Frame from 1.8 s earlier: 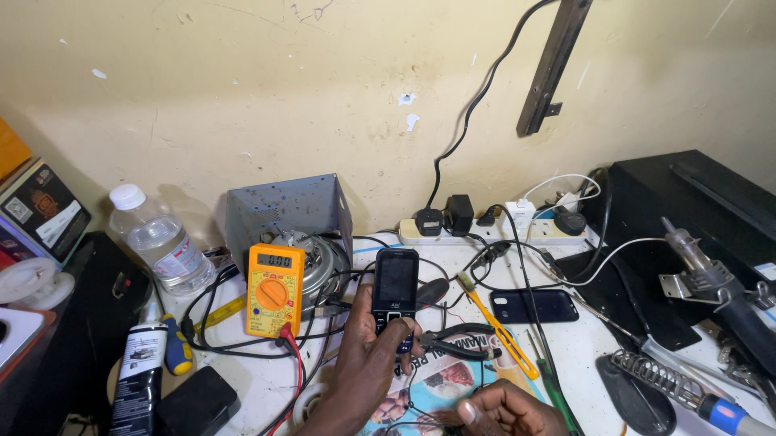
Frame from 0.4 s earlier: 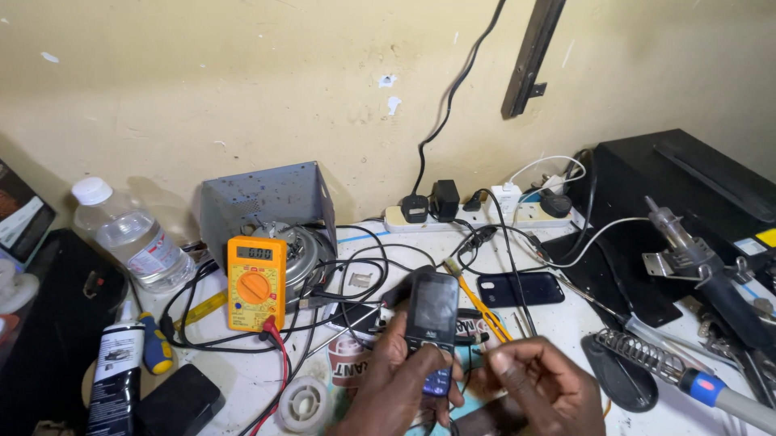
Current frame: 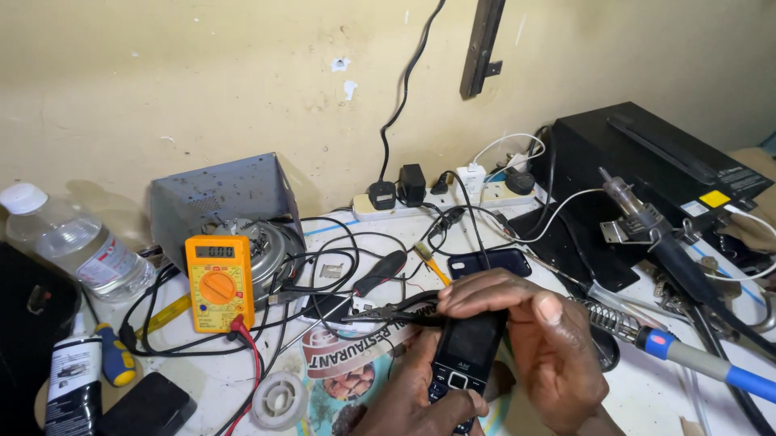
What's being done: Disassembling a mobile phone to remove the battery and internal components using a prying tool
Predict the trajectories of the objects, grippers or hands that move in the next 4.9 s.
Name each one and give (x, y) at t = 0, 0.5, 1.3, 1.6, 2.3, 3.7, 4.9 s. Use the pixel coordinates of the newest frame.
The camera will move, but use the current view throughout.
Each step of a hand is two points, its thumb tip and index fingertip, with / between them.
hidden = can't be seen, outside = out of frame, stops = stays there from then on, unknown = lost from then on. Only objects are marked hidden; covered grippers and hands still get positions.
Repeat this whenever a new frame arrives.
black keypad phone with red battery: (463, 366) (463, 367) (469, 364) (470, 362) (456, 342) (452, 341) (410, 350)
left hand: (479, 403)/(475, 319) (470, 395)/(463, 307) (487, 410)/(496, 339) (490, 403)/(483, 346) (443, 347)/(477, 340) (438, 352)/(465, 331) (378, 290)/(446, 354)
right hand: (549, 302)/(458, 312) (546, 307)/(448, 333) (547, 279)/(455, 306) (562, 257)/(467, 286) (469, 289)/(452, 273) (490, 274)/(454, 295) (446, 316)/(430, 308)

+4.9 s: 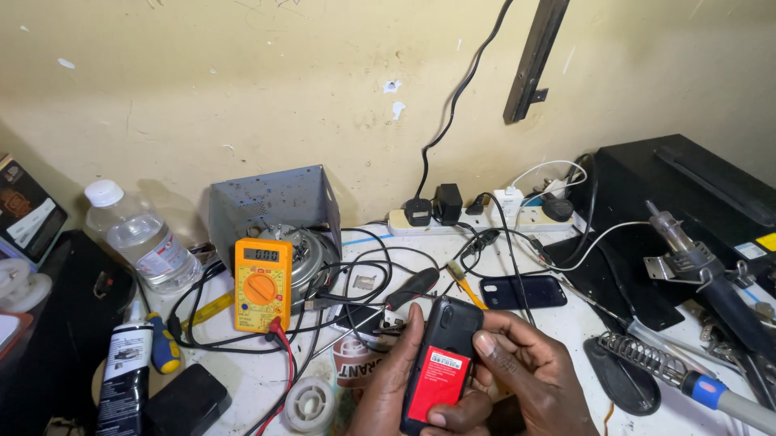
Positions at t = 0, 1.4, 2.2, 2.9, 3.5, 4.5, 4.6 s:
black keypad phone with red battery: (441, 367) (369, 315) (374, 320) (369, 314) (347, 297) (411, 326) (414, 326)
black-handled pliers: (434, 331) (434, 331) (434, 331) (438, 337) (420, 343) (425, 380) (425, 380)
green-handled screwdriver: hidden hidden hidden hidden (551, 357) (544, 326) (543, 326)
left hand: (415, 305)/(480, 374) (359, 277)/(400, 293) (373, 287)/(406, 299) (345, 276)/(409, 287) (320, 261)/(380, 266) (410, 320)/(414, 294) (415, 329)/(416, 293)
right hand: (479, 337)/(462, 327) (520, 348)/(502, 305) (520, 332)/(507, 316) (482, 346)/(474, 335) (448, 383)/(447, 373) (542, 368)/(543, 364) (548, 370)/(545, 361)

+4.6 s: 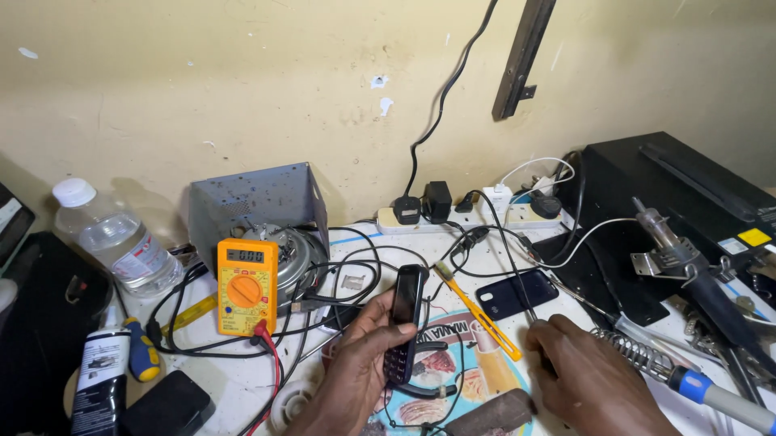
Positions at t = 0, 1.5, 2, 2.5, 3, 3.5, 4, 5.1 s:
black keypad phone with red battery: (405, 325) (397, 339) (390, 330) (376, 323) stops
green-handled screwdriver: (533, 322) (566, 306) (527, 320) (497, 332) (500, 337) (502, 335) (502, 337) (482, 359)
left hand: (406, 327)/(406, 291) (424, 337)/(435, 313) (423, 331)/(428, 307) (413, 320)/(411, 296) (415, 319)/(412, 297) (413, 319)/(409, 296) (415, 318)/(409, 296) (343, 284)/(409, 288)
right hand: (539, 365)/(535, 357) (561, 318)/(557, 296) (521, 327)/(515, 307) (492, 339)/(485, 320) (495, 340)/(486, 326) (498, 339)/(489, 327) (496, 340)/(487, 331) (479, 360)/(474, 343)

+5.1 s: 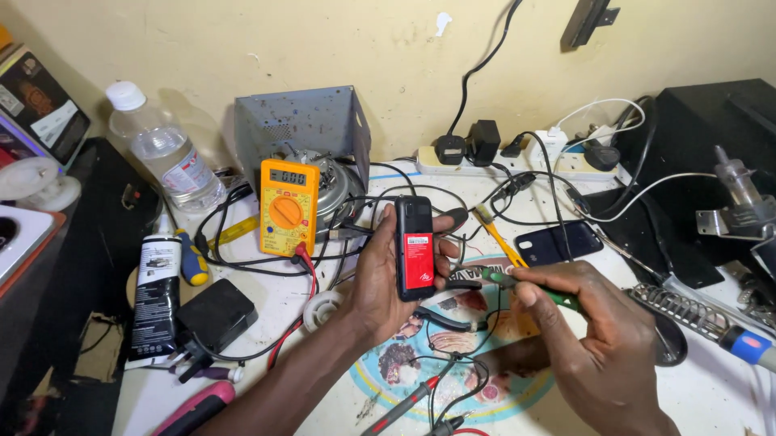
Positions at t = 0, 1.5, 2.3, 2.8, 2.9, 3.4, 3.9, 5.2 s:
black keypad phone with red battery: (416, 248) (486, 208) (469, 211) (469, 212) (466, 211) (468, 215) (468, 219) (467, 223)
green-handled screwdriver: (531, 288) (541, 280) (541, 280) (534, 282) (538, 282) (617, 241) (643, 253) (597, 255)
left hand: (387, 209)/(452, 221) (502, 192)/(514, 196) (483, 195)/(497, 200) (481, 194)/(496, 201) (478, 193)/(494, 201) (484, 196)/(493, 204) (504, 223)/(499, 205) (510, 223)/(500, 211)
right hand: (527, 289)/(522, 274) (553, 278)/(542, 280) (539, 287)/(515, 270) (532, 285)/(512, 272) (545, 284)/(526, 269) (647, 286)/(620, 245) (639, 258)/(627, 234) (598, 255)/(591, 241)

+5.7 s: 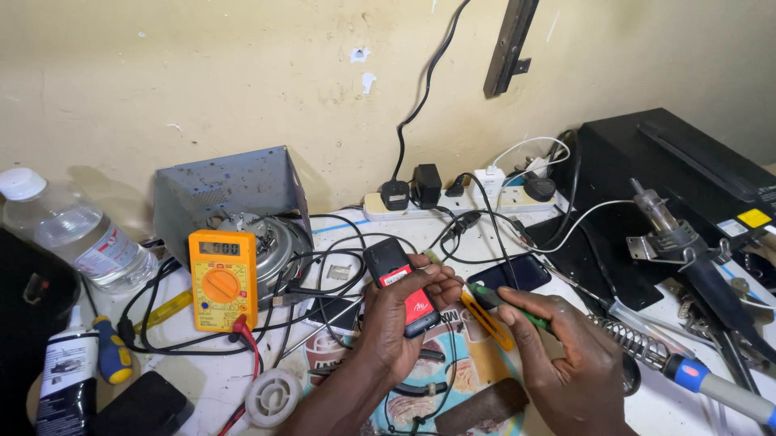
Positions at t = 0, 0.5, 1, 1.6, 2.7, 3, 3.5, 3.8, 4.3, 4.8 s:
green-handled screwdriver: (515, 310) (526, 318) (518, 334) (508, 336) (547, 312) (540, 311) (538, 310) (532, 313) (524, 328) (512, 334)
left hand: (437, 269)/(431, 262) (415, 256)/(433, 259) (410, 248)/(436, 256) (414, 250)/(438, 257) (451, 285)/(449, 271) (453, 286)/(445, 270) (451, 285)/(443, 269) (450, 283)/(440, 268) (426, 253)/(443, 260) (429, 255)/(445, 261)
right hand: (509, 311)/(508, 292) (521, 317)/(516, 306) (508, 330)/(502, 327) (499, 335)/(496, 328) (545, 304)/(540, 299) (540, 305)/(534, 300) (537, 304)/(532, 300) (532, 309)/(528, 302) (514, 323)/(509, 317) (499, 330)/(495, 327)

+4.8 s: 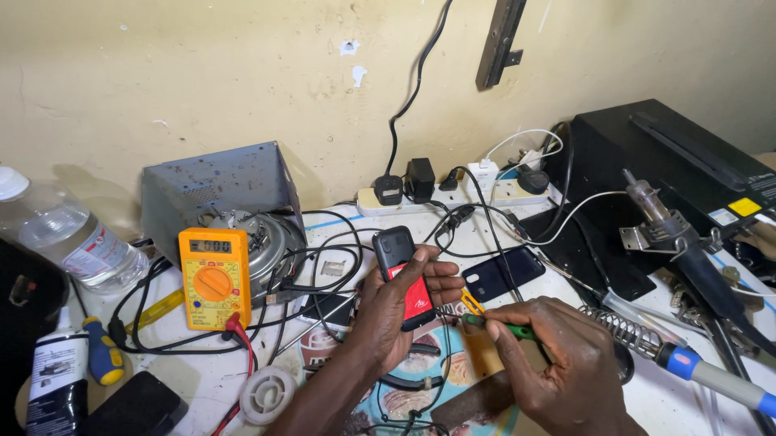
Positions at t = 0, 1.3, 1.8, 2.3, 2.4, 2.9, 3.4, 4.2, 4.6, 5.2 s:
black keypad phone with red battery: (404, 277) (410, 277) (415, 276) (431, 258) (475, 283) (503, 306) (394, 352) (370, 330) (376, 341) (370, 337)
dark blue phone back cover: (503, 274) (503, 274) (503, 274) (503, 274) (513, 277) (514, 279) (430, 323) (435, 318) stops
green-handled screwdriver: (507, 327) (497, 315) (494, 317) (577, 291) (599, 283) (622, 290) (541, 319) (536, 325) (531, 331) (520, 339)
left hand: (423, 249)/(439, 255) (429, 249)/(442, 260) (431, 249)/(445, 262) (463, 274)/(463, 264) (473, 299)/(485, 276) (448, 316)/(490, 293) (359, 368)/(405, 335) (414, 324)/(405, 303) (423, 337)/(416, 312) (413, 325)/(408, 311)
right hand: (493, 324)/(490, 321) (488, 322)/(480, 310) (492, 322)/(485, 319) (563, 293)/(546, 275) (599, 280)/(580, 262) (621, 286)/(605, 271) (527, 326)/(521, 308) (518, 327)/(515, 324) (515, 325)/(515, 320) (500, 336)/(503, 328)

